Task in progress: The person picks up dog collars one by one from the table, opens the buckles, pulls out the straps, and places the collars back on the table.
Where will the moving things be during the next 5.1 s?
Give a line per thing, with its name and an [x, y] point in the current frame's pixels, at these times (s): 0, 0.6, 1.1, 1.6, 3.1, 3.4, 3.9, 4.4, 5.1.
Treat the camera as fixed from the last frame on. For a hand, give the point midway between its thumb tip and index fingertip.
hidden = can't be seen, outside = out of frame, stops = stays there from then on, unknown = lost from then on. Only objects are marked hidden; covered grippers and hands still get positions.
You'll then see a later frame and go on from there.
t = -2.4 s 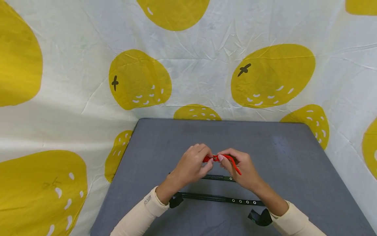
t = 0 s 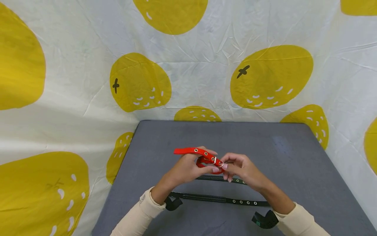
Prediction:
red dog collar: [207, 161] [209, 162] [211, 166] [213, 165] [211, 167] [211, 168] [211, 169] [210, 169] [217, 167]
left hand: [221, 165] [224, 170] [226, 172] [222, 167] [223, 172] [222, 174] [222, 173] [223, 172] [220, 167]
right hand: [225, 168] [229, 172] [232, 174] [235, 172] [229, 173] [230, 174] [229, 174] [229, 173] [237, 168]

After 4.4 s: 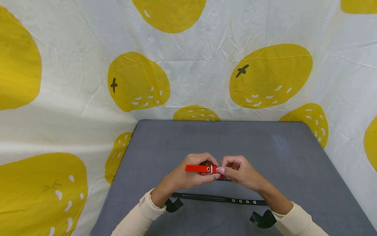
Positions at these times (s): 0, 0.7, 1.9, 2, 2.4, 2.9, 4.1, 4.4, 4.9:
red dog collar: [208, 170] [215, 167] [213, 167] [213, 166] [213, 166] [214, 165] [217, 163] [220, 159] [220, 155]
left hand: [221, 173] [218, 168] [218, 168] [218, 167] [216, 165] [214, 162] [201, 157] [189, 147] [176, 139]
right hand: [227, 174] [235, 169] [223, 168] [224, 168] [227, 166] [231, 164] [244, 153] [253, 146] [262, 136]

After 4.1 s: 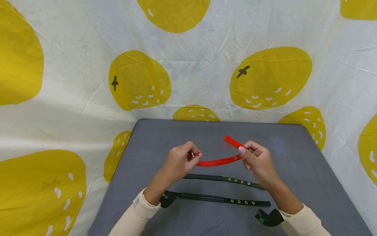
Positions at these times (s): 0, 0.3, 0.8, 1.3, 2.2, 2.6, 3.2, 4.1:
red dog collar: [219, 162] [221, 158] [222, 155] [223, 152] [213, 157] [213, 155] [216, 159] [213, 164]
left hand: [203, 156] [191, 146] [177, 138] [169, 140] [160, 145] [165, 148] [175, 154] [174, 160]
right hand: [245, 153] [255, 146] [263, 137] [269, 151] [267, 159] [269, 159] [267, 158] [263, 167]

